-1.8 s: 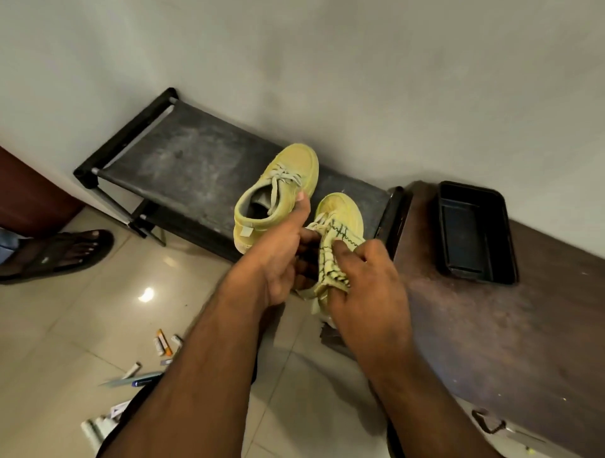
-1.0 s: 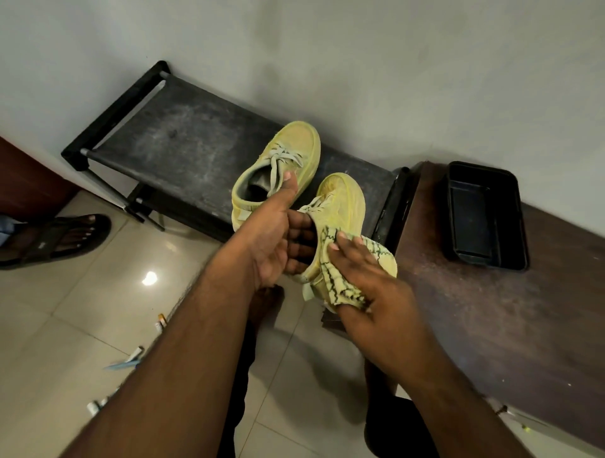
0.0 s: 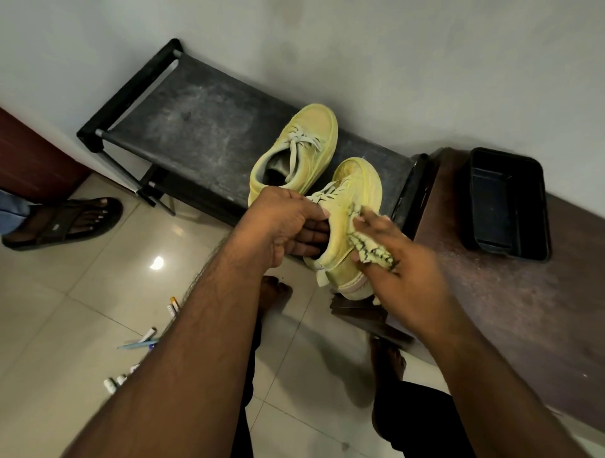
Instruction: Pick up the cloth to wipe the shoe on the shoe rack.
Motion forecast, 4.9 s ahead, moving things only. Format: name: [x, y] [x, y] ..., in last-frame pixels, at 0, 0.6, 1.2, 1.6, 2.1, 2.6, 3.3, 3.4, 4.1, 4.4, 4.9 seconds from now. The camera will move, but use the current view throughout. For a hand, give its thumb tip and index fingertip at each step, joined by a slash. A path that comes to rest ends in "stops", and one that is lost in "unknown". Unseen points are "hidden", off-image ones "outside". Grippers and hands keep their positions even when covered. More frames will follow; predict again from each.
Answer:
yellow sneaker: [344, 227] [342, 217] [340, 213] [343, 218] [345, 218] [343, 224] [334, 217] [334, 217] [332, 222] [329, 227] [330, 221]
yellow checked cloth: [370, 246] [351, 266] [358, 255] [359, 248] [368, 283] [384, 256] [356, 259] [359, 258] [374, 219] [361, 213] [372, 216]
left hand: [329, 216]/[327, 217] [312, 213]/[315, 215] [317, 214]/[319, 214] [319, 215]/[322, 215] [316, 213]/[319, 215] [311, 212]/[316, 215] [305, 203]/[303, 202] [306, 202]/[302, 201] [304, 203]/[302, 202] [305, 203]/[303, 202] [310, 203]/[305, 201]
right hand: [355, 259]/[352, 212] [320, 297]/[322, 239] [314, 276]/[334, 215] [331, 248]/[360, 201] [335, 311]/[341, 244] [405, 279]/[378, 217] [377, 300]/[341, 292] [383, 293]/[347, 290] [402, 264]/[359, 223] [370, 253]/[338, 224] [369, 264]/[340, 240]

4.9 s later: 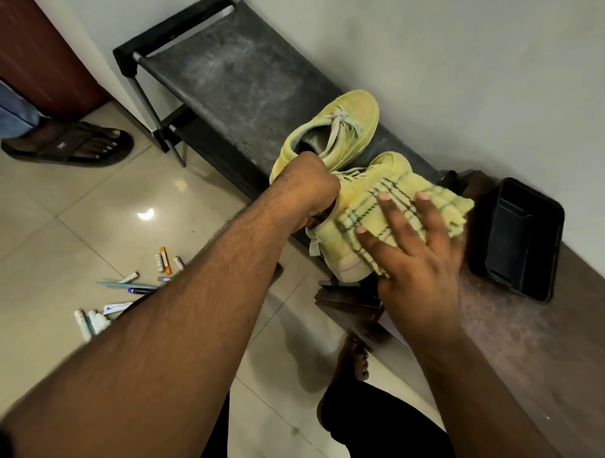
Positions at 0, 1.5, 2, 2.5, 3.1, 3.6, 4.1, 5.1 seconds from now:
yellow sneaker: [350, 210] [358, 211] [357, 209] [358, 212] [357, 210] [360, 209] [359, 205] [333, 227]
yellow checked cloth: [399, 213] [369, 283] [366, 263] [379, 248] [374, 248] [362, 257] [366, 263] [377, 220]
right hand: [384, 260]/[358, 230] [369, 297]/[367, 236] [346, 256]/[373, 216] [370, 212]/[390, 195] [365, 217]/[381, 198] [353, 230]/[370, 208] [358, 230]/[365, 206] [395, 274]/[374, 214]

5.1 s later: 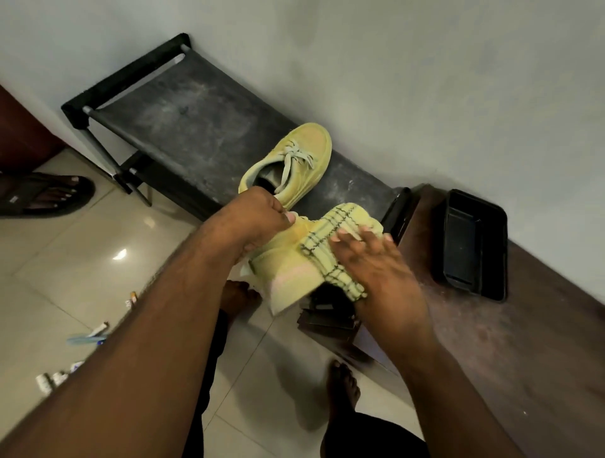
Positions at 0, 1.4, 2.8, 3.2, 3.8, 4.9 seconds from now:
yellow sneaker: [298, 255] [289, 263] [291, 265] [310, 259] [298, 264] [314, 261]
yellow checked cloth: [338, 244] [328, 231] [337, 239] [362, 236] [341, 241] [337, 285]
left hand: [297, 215]/[292, 220] [293, 225]/[303, 222] [298, 224]/[303, 219] [298, 224]/[301, 216] [300, 221]/[302, 216] [311, 219]/[312, 226]
right hand: [362, 294]/[334, 238] [320, 262]/[305, 247] [325, 276]/[309, 248] [352, 269]/[344, 236] [334, 271]/[322, 242] [335, 272]/[335, 238]

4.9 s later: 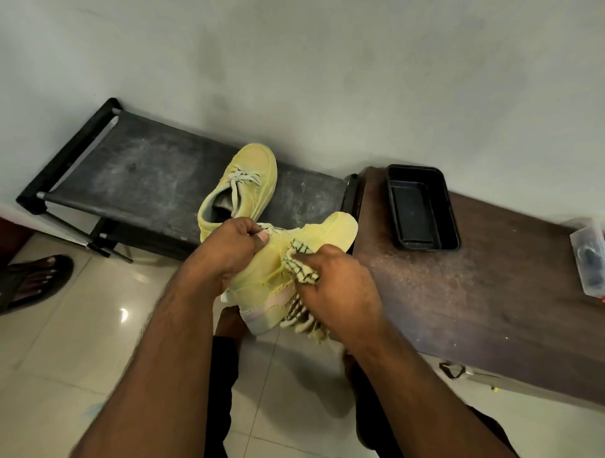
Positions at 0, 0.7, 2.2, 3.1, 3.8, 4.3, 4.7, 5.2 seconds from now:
yellow checked cloth: [302, 281] [288, 277] [289, 257] [317, 251] [325, 263] [331, 270] [340, 258] [356, 241]
left hand: [268, 231]/[270, 237] [258, 233]/[260, 237] [263, 246]/[269, 243] [274, 242]/[271, 253] [269, 243]/[273, 247] [271, 246]/[273, 252] [269, 243]/[272, 248] [268, 240]/[273, 243]
right hand: [297, 271]/[290, 242] [297, 286]/[274, 266] [285, 290]/[266, 267] [304, 283]/[288, 266] [316, 262]/[299, 252] [321, 247]/[314, 239] [333, 246]/[326, 233] [359, 253]/[347, 233]

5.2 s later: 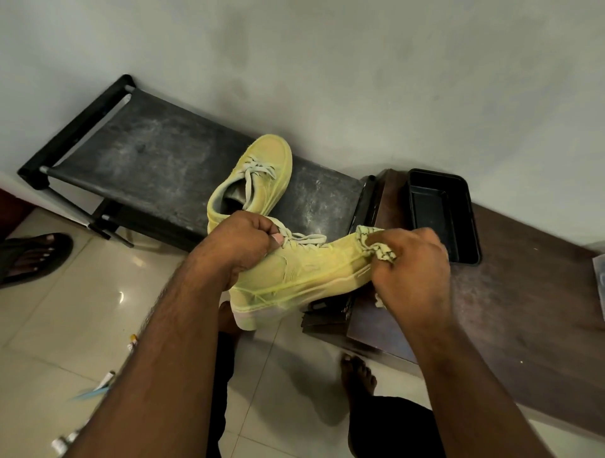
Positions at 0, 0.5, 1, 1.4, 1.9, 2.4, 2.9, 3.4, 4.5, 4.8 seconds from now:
yellow sneaker: [302, 270] [304, 270] [303, 267] [302, 268] [298, 273] [292, 267] [294, 259] [291, 257] stops
yellow checked cloth: [376, 247] [358, 242] [363, 241] [347, 268] [326, 292] [331, 301] [388, 228] [342, 230] [344, 247] [334, 258]
left hand: [281, 237]/[286, 241] [281, 236]/[286, 241] [282, 234]/[285, 236] [282, 234]/[284, 236] [291, 247]/[285, 250] [286, 237]/[286, 244] [274, 224]/[277, 228] [270, 217]/[271, 219] [264, 216]/[266, 219] [265, 215]/[267, 217]
right hand: [379, 261]/[367, 238] [343, 286]/[329, 257] [351, 270]/[342, 246] [342, 249]/[347, 224] [322, 251]/[324, 239] [324, 260]/[320, 249] [399, 209]/[407, 190] [349, 263]/[351, 202] [355, 262]/[345, 238] [326, 281]/[324, 251]

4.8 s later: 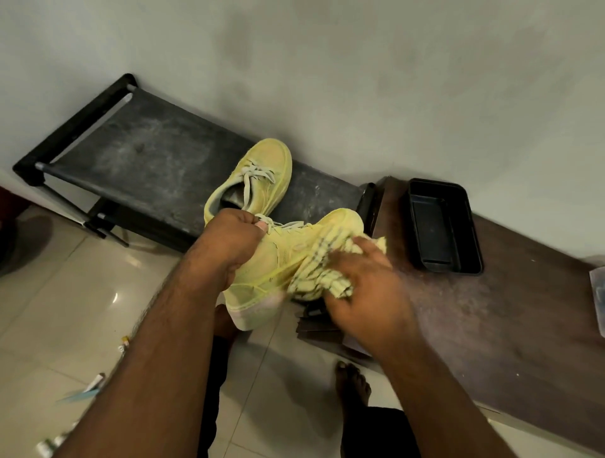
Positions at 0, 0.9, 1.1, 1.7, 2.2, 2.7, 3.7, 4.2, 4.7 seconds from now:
yellow sneaker: [285, 260] [297, 271] [297, 276] [293, 278] [297, 280] [295, 280] [310, 265] [305, 273] [302, 270]
yellow checked cloth: [331, 264] [415, 236] [367, 260] [324, 274] [355, 272] [340, 284] [367, 251] [346, 275] [357, 259]
left hand: [263, 219]/[264, 221] [301, 234]/[283, 253] [302, 247]/[268, 255] [301, 259]/[276, 256] [305, 273]/[278, 269] [300, 281]/[275, 283] [295, 244]/[277, 231] [285, 239]/[269, 221] [284, 238]/[266, 223]
right hand: [322, 288]/[321, 257] [428, 220]/[426, 222] [360, 250]/[375, 239] [319, 271]/[317, 252] [355, 250]/[360, 247] [338, 261]/[344, 252] [363, 282]/[347, 262] [340, 287]/[329, 256] [345, 303]/[328, 277]

